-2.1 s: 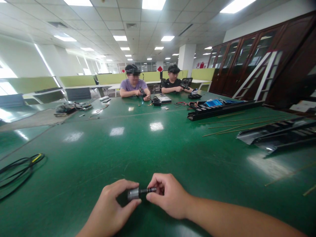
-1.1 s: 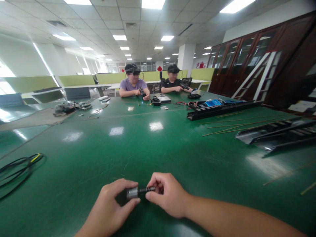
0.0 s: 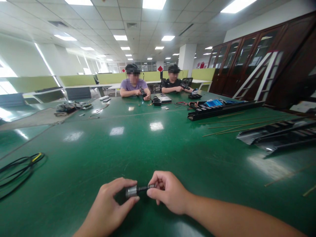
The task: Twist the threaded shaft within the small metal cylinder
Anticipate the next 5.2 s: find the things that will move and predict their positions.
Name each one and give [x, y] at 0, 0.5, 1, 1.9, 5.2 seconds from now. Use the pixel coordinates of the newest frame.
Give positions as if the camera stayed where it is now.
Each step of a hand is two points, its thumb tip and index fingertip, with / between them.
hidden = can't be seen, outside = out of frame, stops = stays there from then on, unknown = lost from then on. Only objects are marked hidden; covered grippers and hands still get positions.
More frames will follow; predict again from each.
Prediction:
small metal cylinder with threaded shaft: [135, 191] [136, 191] [134, 190] [128, 184] hidden
left hand: [136, 196]/[137, 186] [136, 196]/[137, 186] [135, 195]/[136, 185] [130, 187]/[129, 178] unknown
right hand: [148, 195]/[150, 189] [148, 194]/[151, 189] [149, 193]/[151, 188] [148, 192]/[152, 187] outside/[142, 227]

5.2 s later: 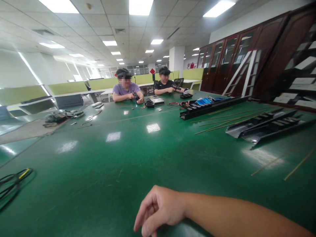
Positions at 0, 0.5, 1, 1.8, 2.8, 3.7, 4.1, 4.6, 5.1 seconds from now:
small metal cylinder with threaded shaft: hidden hidden [115, 189] [137, 196] stops
right hand: outside/[135, 232] outside/[134, 236] [141, 221]/[143, 212] [147, 202]/[142, 192] [146, 201]/[141, 196] [146, 202]/[143, 197] [146, 202]/[143, 197] [145, 200]/[144, 196] [144, 199]/[144, 196]

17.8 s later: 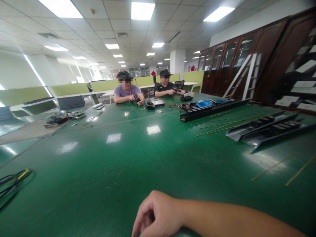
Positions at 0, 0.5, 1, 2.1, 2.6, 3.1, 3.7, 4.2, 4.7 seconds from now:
right hand: outside outside [136, 223]/[134, 210] [142, 210]/[136, 204] [141, 210]/[138, 205] [139, 210]/[138, 206] [140, 210]/[138, 206] stops

